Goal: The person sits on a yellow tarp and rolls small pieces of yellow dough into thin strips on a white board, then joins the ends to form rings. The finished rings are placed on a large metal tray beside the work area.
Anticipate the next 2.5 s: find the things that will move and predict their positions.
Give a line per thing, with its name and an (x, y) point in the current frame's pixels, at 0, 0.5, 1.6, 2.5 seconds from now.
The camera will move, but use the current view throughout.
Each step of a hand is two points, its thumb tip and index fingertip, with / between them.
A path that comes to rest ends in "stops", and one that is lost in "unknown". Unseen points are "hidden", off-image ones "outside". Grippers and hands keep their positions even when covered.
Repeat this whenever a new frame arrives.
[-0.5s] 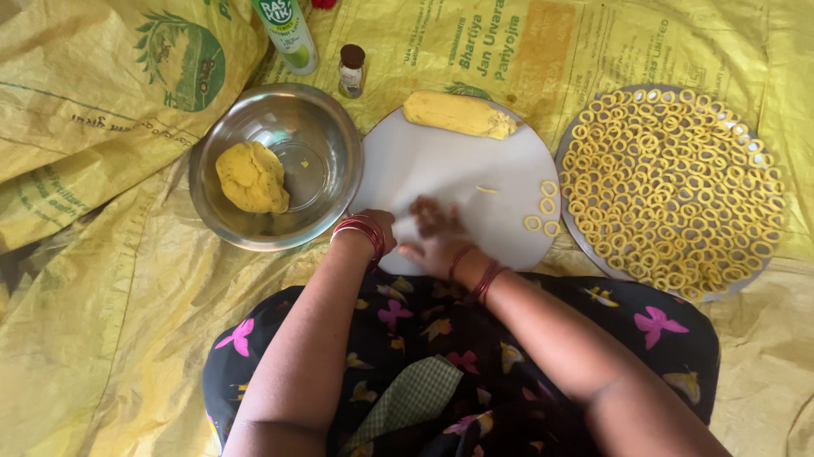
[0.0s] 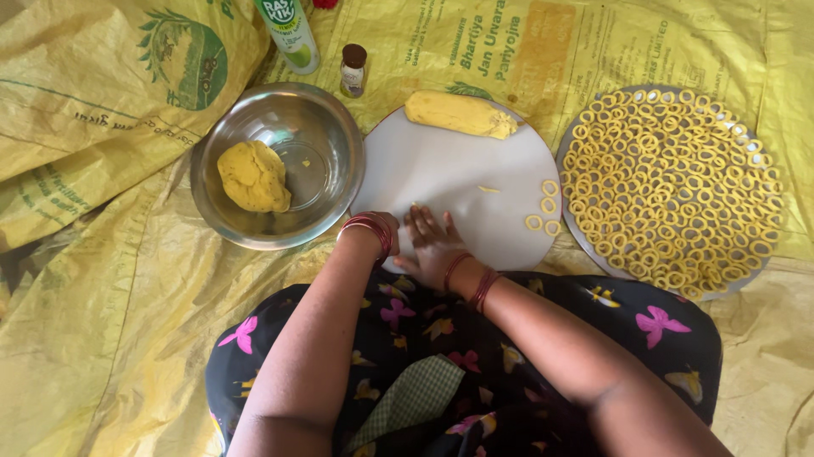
small yellow dough strip: hidden (412, 209) (433, 202) (448, 204)
left hand: (383, 249)/(384, 244) (388, 228)/(390, 226) (384, 222)/(387, 221) (379, 236)/(378, 228)
right hand: (397, 259)/(410, 213) (396, 263)/(411, 216) (424, 239)/(445, 190) (447, 238)/(468, 187)

